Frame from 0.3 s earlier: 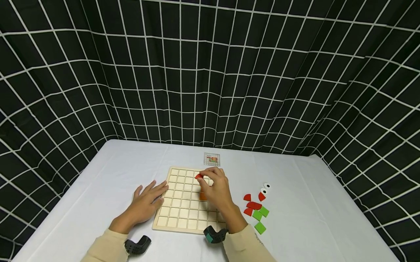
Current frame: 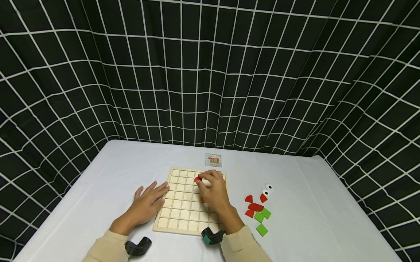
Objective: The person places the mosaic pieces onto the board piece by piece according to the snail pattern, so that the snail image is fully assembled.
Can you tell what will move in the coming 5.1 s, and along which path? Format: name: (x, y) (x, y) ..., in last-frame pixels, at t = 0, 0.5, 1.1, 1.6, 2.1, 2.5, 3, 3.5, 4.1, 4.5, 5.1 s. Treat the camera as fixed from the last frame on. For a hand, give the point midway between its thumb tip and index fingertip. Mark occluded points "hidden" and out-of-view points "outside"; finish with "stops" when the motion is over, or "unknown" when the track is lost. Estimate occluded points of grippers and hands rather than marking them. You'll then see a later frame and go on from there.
red quarter-circle mosaic piece: (198, 179) (198, 186) stops
right hand: (201, 179) (200, 185) (200, 187) (200, 186) (201, 184) (204, 180) (220, 178) (241, 183) (267, 185) (270, 192) (267, 197)

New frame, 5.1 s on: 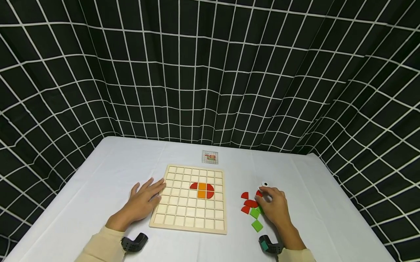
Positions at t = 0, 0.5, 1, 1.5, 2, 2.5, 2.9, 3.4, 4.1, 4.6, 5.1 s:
red quarter-circle mosaic piece: (259, 194) (259, 193) (259, 194) (259, 192) (255, 186) (236, 182) (221, 181) (203, 181) (193, 186) (193, 190) (193, 191)
right hand: (262, 194) (265, 194) (264, 194) (264, 193) (260, 187) (240, 183) (225, 182) (206, 181) (197, 186) (196, 191) (196, 191)

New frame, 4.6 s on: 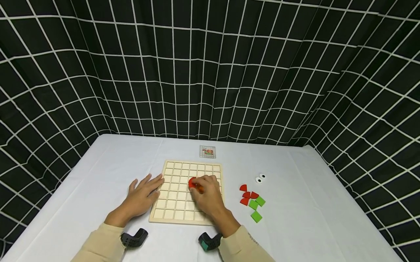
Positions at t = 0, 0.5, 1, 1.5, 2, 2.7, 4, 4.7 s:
right hand: (195, 185) (194, 186) (195, 186) (195, 186) (195, 186) (218, 179) (265, 189) (263, 198)

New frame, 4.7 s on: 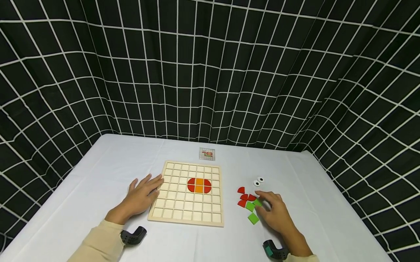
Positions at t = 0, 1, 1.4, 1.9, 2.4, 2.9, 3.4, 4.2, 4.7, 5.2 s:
green square mosaic piece: (257, 203) (261, 199) (260, 192) (250, 188) (228, 186) (210, 186) (202, 188) (199, 195) stops
right hand: (261, 200) (265, 200) (264, 194) (253, 189) (231, 187) (212, 188) (204, 189) (201, 197) (202, 197) (206, 192)

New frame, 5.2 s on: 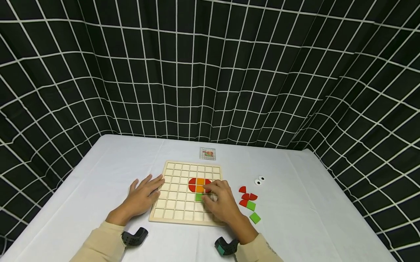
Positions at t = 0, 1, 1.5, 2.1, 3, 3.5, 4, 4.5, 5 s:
red quarter-circle mosaic piece: (253, 196) (253, 196) (253, 195) (253, 194) (255, 194) (258, 190) (250, 187) (241, 186) (231, 185)
right hand: (207, 192) (245, 192) (256, 194) (256, 195) (257, 194) (260, 190) (251, 187) (242, 185) (230, 184)

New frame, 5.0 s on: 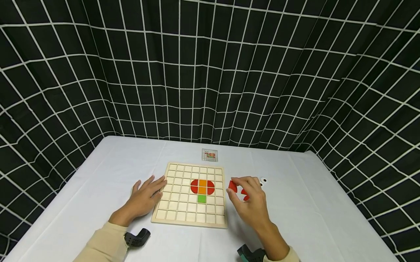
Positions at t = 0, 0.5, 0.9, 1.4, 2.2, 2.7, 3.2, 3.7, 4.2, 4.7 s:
red quarter-circle mosaic piece: (233, 186) (219, 188) (216, 192) (212, 198) stops
right hand: (233, 185) (219, 188) (216, 192) (212, 198) (215, 199) (236, 203) (254, 204) (257, 204) (258, 203) (261, 204)

